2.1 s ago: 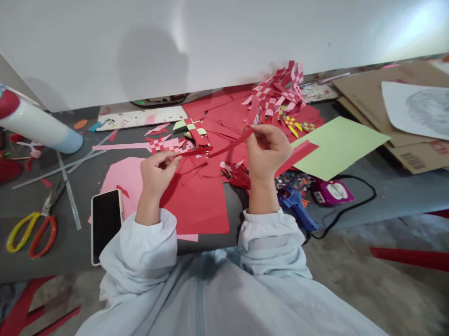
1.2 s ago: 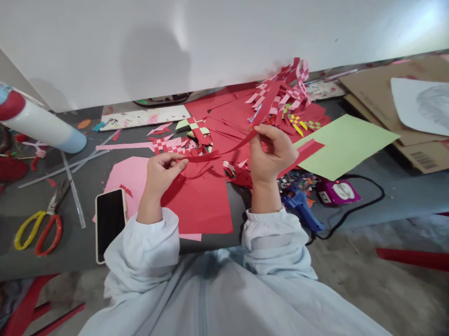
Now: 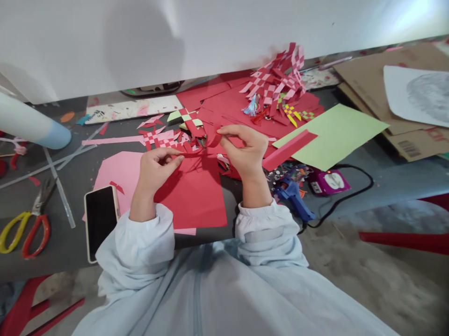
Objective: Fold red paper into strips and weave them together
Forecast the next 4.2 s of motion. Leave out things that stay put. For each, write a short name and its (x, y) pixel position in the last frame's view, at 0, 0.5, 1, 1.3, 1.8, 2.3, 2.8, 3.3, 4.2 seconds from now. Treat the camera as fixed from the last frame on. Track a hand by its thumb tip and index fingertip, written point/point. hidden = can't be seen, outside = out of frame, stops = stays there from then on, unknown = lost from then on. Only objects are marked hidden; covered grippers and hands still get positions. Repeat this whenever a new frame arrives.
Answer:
long red paper strip: (218, 136) (215, 136) (215, 140) (206, 145) (197, 153) (196, 154) (196, 154) (194, 157) (192, 168)
left hand: (181, 159)/(181, 158) (181, 157)/(179, 156) (185, 160)/(183, 157) (187, 159)/(183, 156) (190, 159)/(188, 157) (191, 154)/(188, 153) (189, 154)/(189, 152) (191, 154)/(189, 153) (195, 153)/(178, 159)
right hand: (224, 136)/(216, 135) (225, 137)/(217, 138) (223, 135)/(216, 134) (214, 142)/(205, 143) (205, 147)/(196, 148) (201, 146)/(196, 147) (199, 148)/(196, 150) (197, 151)/(193, 153) (194, 154)/(196, 151)

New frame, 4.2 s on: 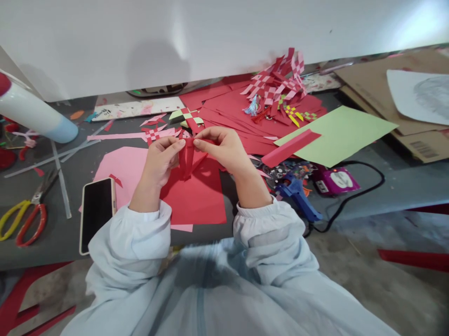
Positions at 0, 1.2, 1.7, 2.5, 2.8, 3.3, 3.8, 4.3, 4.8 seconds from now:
left hand: (191, 141)/(176, 150) (194, 158)/(180, 165) (194, 158)/(174, 166) (196, 154)/(177, 168) (198, 153)/(179, 170) (190, 148)/(183, 151) (194, 150)/(186, 154) (191, 146)/(186, 152) (191, 145)/(187, 149)

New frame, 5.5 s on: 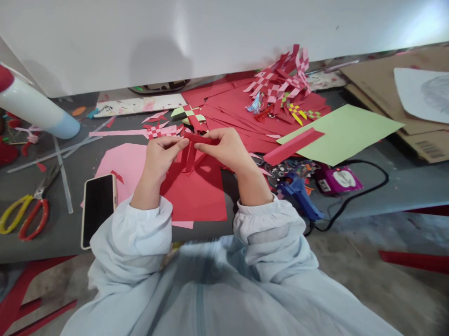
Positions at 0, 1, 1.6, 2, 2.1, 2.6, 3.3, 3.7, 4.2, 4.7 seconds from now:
left hand: (192, 141)/(187, 146) (199, 150)/(183, 157) (198, 148)/(187, 154) (203, 155)/(177, 163) (204, 156)/(176, 164) (197, 147)/(185, 151) (194, 147)/(185, 151) (199, 153)/(183, 157) (195, 154)/(189, 154) (194, 156)/(186, 158)
right hand: (195, 147)/(197, 149) (195, 141)/(194, 145) (196, 139)/(196, 144) (199, 135)/(199, 141) (200, 135)/(199, 140) (198, 140)/(198, 145) (195, 144)/(199, 148) stops

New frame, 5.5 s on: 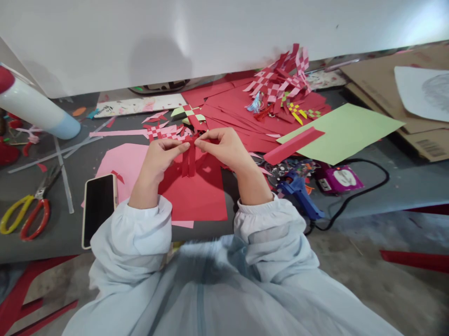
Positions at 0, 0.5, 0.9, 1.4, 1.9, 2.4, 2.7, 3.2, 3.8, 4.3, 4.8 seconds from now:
folded red paper strip weave: (191, 143) (193, 139) (189, 138) (193, 138) (193, 138) (191, 138) (190, 138) (190, 139) (157, 122) (160, 123) (167, 125)
long red paper strip: (192, 160) (192, 161) (194, 157) (197, 157) (197, 158) (200, 158) (200, 159) (199, 161) (170, 143) stops
red paper strip: hidden hidden hidden hidden hidden hidden hidden hidden (192, 151) (192, 148) (190, 134)
left hand: (195, 146)/(186, 151) (192, 144)/(176, 151) (193, 141)/(178, 150) (188, 141)/(178, 146) (194, 146)/(182, 151) (191, 146)/(183, 148) (193, 147)/(183, 148) (192, 145)/(183, 144) (150, 129)/(148, 134) (153, 130)/(152, 134) (160, 133)/(158, 135)
right hand: (194, 143)/(195, 148) (202, 134)/(205, 135) (194, 133)/(197, 140) (194, 138)/(195, 140) (192, 139)/(192, 141) (191, 143)/(193, 145) (191, 144)/(194, 146) (189, 147)/(191, 150) (200, 141)/(198, 143) (192, 155)/(196, 154) (199, 132)/(201, 134)

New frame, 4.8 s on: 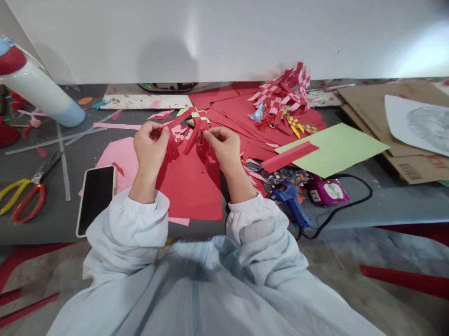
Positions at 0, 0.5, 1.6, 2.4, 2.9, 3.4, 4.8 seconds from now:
folded red paper strip weave: (173, 123) (182, 127) (191, 134) (191, 135) (191, 136) (191, 135) (185, 131)
long red paper strip: (173, 142) (178, 143) (184, 147) (184, 148) hidden hidden (184, 146)
red paper strip: (194, 134) (230, 109) (224, 114) (242, 117) (235, 118) (232, 118) (199, 131)
left hand: (166, 130)/(164, 132) (172, 132)/(173, 133) (179, 138)/(183, 139) (180, 139)/(183, 139) (181, 138)/(184, 139) (182, 138)/(185, 139) (180, 133)/(178, 134)
right hand: (204, 133)/(205, 135) (225, 118)/(225, 121) (228, 129)/(230, 128) (235, 130)/(232, 130) (231, 131)/(228, 130) (226, 132)/(226, 132) (198, 142)/(202, 141)

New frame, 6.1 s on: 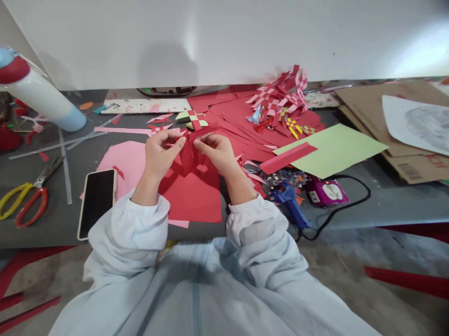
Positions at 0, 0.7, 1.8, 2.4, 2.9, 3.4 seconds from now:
folded red paper strip weave: (189, 138) (185, 139) (179, 172) (190, 184) (181, 185) (181, 185)
long red paper strip: (187, 155) (185, 158) (181, 194) (191, 202) (183, 203) (183, 203)
red paper strip: (196, 152) (195, 154) (190, 179) (200, 198) (195, 198) (195, 198)
red paper strip: (201, 142) (201, 142) (201, 142) (201, 142) (197, 145) (197, 132)
left hand: (185, 140)/(181, 141) (185, 136)/(178, 138) (178, 170)/(170, 170) (186, 180)/(182, 185) (169, 179)/(170, 171) (164, 187)/(169, 181)
right hand: (192, 143)/(195, 147) (188, 149)/(192, 153) (219, 178)/(225, 193) (224, 159)/(221, 159) (204, 146)/(195, 140) (203, 137)/(200, 136)

